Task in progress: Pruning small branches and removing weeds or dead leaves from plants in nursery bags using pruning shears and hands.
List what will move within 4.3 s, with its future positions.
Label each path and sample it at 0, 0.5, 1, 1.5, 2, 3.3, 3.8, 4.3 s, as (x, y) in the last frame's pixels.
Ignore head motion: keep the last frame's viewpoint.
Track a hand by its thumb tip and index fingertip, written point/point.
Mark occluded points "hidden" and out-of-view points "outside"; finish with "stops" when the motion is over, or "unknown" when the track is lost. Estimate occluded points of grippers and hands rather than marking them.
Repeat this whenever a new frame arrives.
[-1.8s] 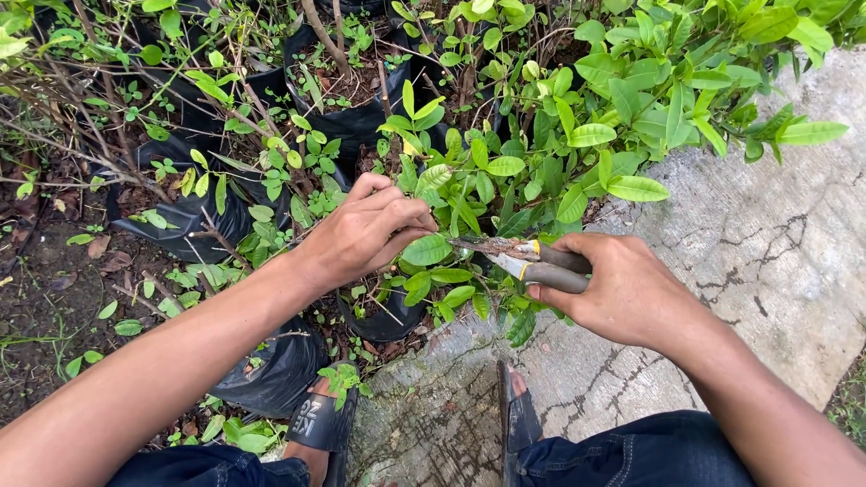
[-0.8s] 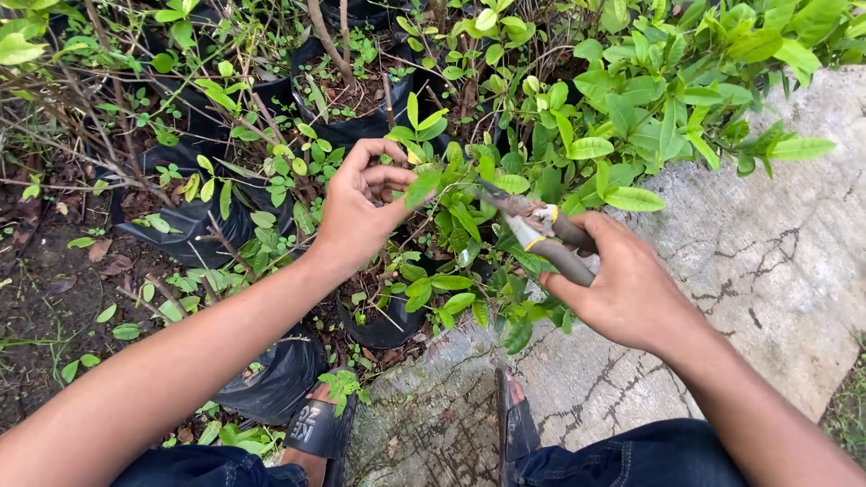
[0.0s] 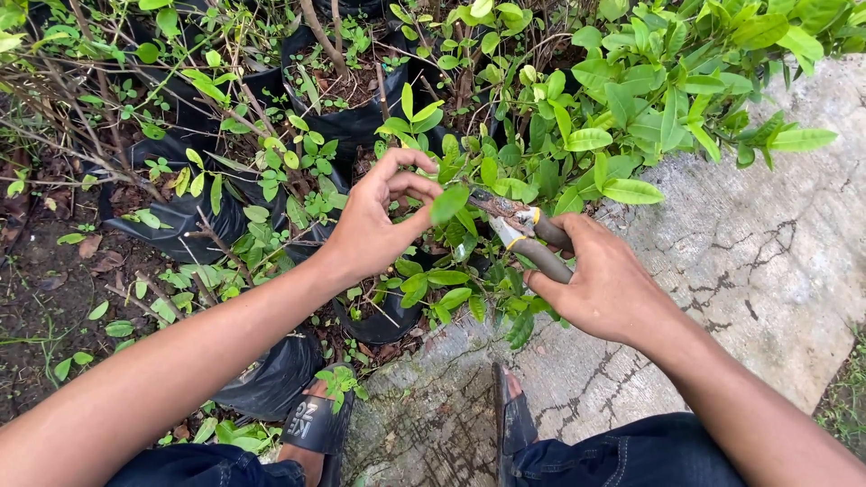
pruning shears with grey handles: (522, 227) (529, 226) (516, 246) (501, 240) (494, 227) (513, 239) (526, 233) (497, 256)
left hand: (449, 209)/(434, 171) (425, 216)/(432, 153) (430, 209)/(438, 167) (418, 185)/(431, 164) (443, 173)/(453, 166) (395, 185)/(401, 189) (418, 237)/(419, 243) (418, 229)/(413, 241)
right hand: (537, 280)/(550, 241) (545, 277)/(558, 234) (540, 286)/(543, 240) (519, 288)/(529, 250) (507, 259)/(525, 253) (521, 277)/(541, 232) (527, 267)/(554, 226) (500, 280)/(532, 257)

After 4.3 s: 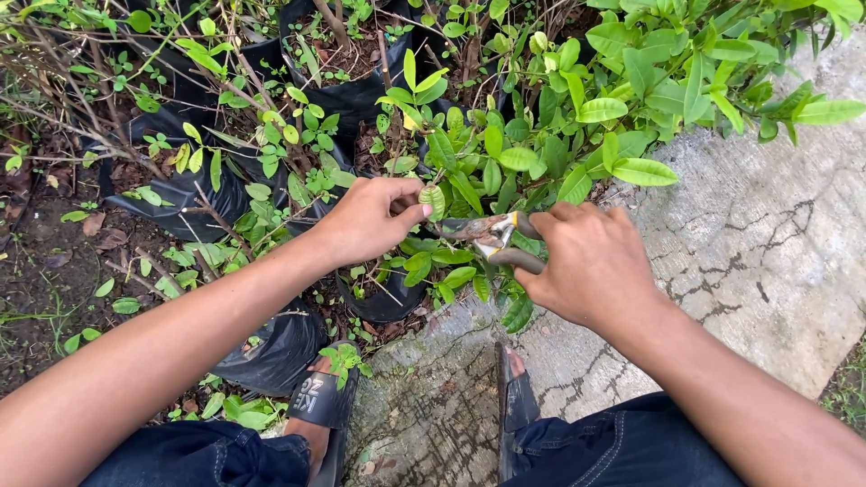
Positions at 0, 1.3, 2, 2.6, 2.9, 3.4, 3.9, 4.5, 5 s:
pruning shears with grey handles: (503, 238) (511, 214) (469, 218) (519, 200) (507, 236) (473, 294) (463, 266) (468, 282) (530, 266)
left hand: (422, 209)/(417, 222) (408, 197)/(403, 159) (410, 193)/(421, 183) (426, 250)/(418, 240) (410, 212)/(416, 208) (389, 218)/(402, 204) (414, 214)/(424, 192) (372, 214)/(388, 172) (441, 228)/(439, 214)
right hand: (506, 262)/(540, 239) (514, 237)/(545, 217) (477, 232)/(505, 221) (524, 230)/(554, 200) (518, 263)/(526, 294) (479, 326)/(471, 330) (458, 295)/(456, 307) (464, 302)/(463, 323) (558, 317)/(563, 299)

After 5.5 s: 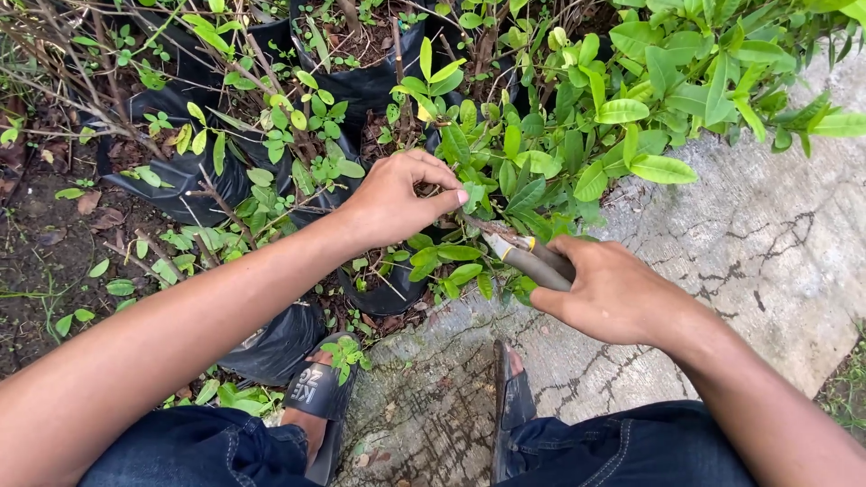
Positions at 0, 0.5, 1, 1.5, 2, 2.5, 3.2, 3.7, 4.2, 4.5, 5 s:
pruning shears with grey handles: (521, 252) (515, 252) (533, 236) (520, 238) (510, 262) (516, 298) (503, 284) (472, 263) (497, 243) (602, 81) (542, 100)
left hand: (451, 196)/(458, 198) (454, 193)/(461, 191) (438, 164)/(444, 167) (454, 191)/(466, 196) (438, 176)/(442, 166) (432, 231)/(432, 235) (369, 175)/(378, 190) (387, 204)/(398, 220) (395, 196)/(389, 200) (471, 160)/(472, 147) (453, 180)/(472, 160)
right hand: (532, 297)/(553, 281) (534, 296)/(554, 299) (544, 285)/(568, 270) (543, 290)/(558, 263) (537, 306)/(549, 291) (541, 333)/(567, 318) (490, 314)/(500, 337) (466, 276)/(460, 291) (500, 257)/(489, 283) (611, 158)/(635, 170) (538, 118)/(552, 138)

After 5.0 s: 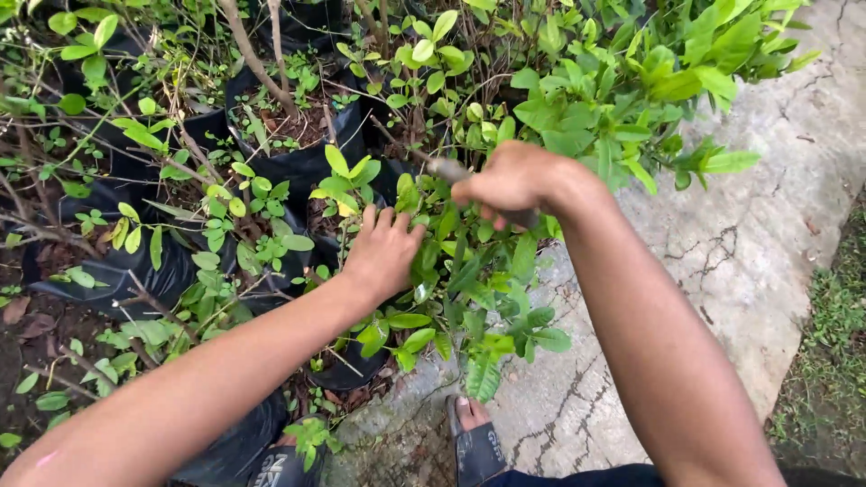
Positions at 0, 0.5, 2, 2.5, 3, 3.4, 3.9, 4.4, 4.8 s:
pruning shears with grey handles: (463, 179) (473, 211) (507, 153) (554, 230) (585, 345) outside outside (395, 387) (392, 394)
sprig with broad green leaves: hidden hidden hidden (425, 311) (425, 311) (425, 311) (293, 240) (309, 261) (318, 249)
left hand: (397, 251)/(414, 229) (412, 238)/(413, 231) (359, 316)/(413, 292) outside outside (344, 338)/(345, 322) (306, 245)/(326, 237) (325, 266)/(331, 249) (307, 261)/(319, 247)
right hand: (460, 197)/(479, 210) (467, 225)/(489, 236) (559, 203)/(582, 197) (612, 273)/(625, 259) (629, 378)/(616, 364) outside/(504, 473) outside (400, 418)/(387, 428) (402, 433)/(391, 443)

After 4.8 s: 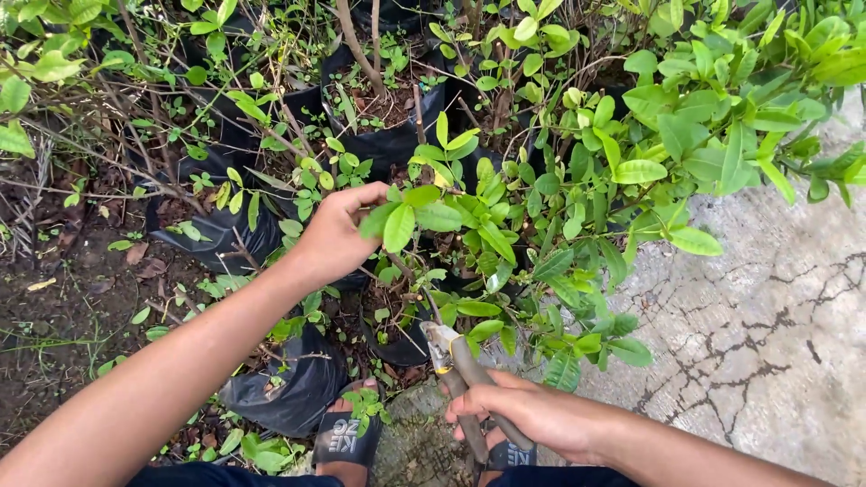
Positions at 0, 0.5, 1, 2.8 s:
pruning shears with grey handles: (456, 365) (478, 338) (486, 316) (519, 482)
sprig with broad green leaves: (409, 214) (424, 211) (463, 238) outside
left hand: (390, 228)/(403, 216) (401, 225)/(405, 220) (431, 248)/(439, 238) outside
right hand: (465, 402)/(448, 411) (503, 372)/(470, 384) (504, 346)/(472, 359) (559, 474)/(563, 452)

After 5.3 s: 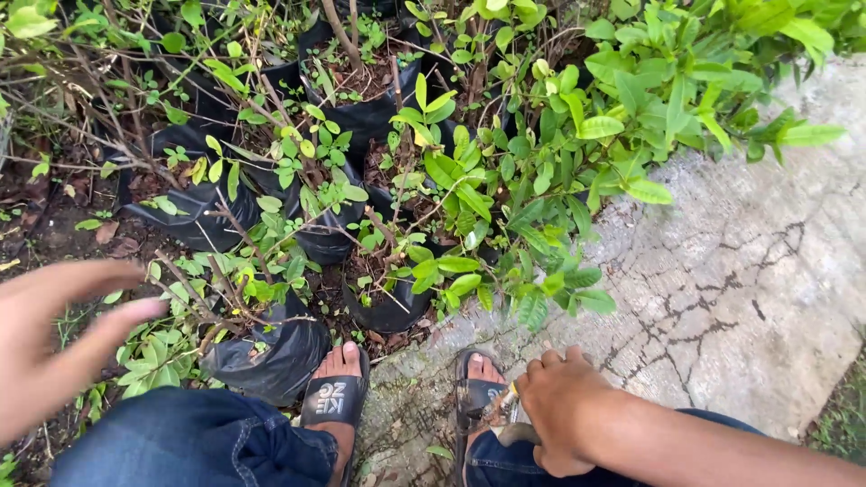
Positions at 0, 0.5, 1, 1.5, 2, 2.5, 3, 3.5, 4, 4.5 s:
pruning shears with grey handles: (509, 414) (502, 389) (502, 369) (476, 336) (487, 363) (480, 361) (452, 368) (468, 340) (503, 383) (500, 376)
glossy green leaf: (475, 235) (475, 235) (461, 274) (447, 258) (433, 230) hidden hidden hidden hidden hidden
left hand: (153, 317)/(132, 280) (410, 277)/(444, 266) (424, 273)/(439, 272) (413, 255)/(442, 230) (383, 209)/(419, 193) (138, 221)/(172, 173) (403, 295)/(377, 290) (401, 278)/(404, 284) (386, 268)/(386, 265) (405, 266)/(390, 284)
right hand: (537, 448)/(541, 391) (507, 418)/(527, 383) (527, 395)/(537, 386) (502, 367)/(511, 368) (498, 389)/(506, 381) (491, 387)/(500, 374) (469, 388)/(478, 383) (473, 367)/(488, 352) (518, 412)/(529, 389) (515, 401)/(525, 378)

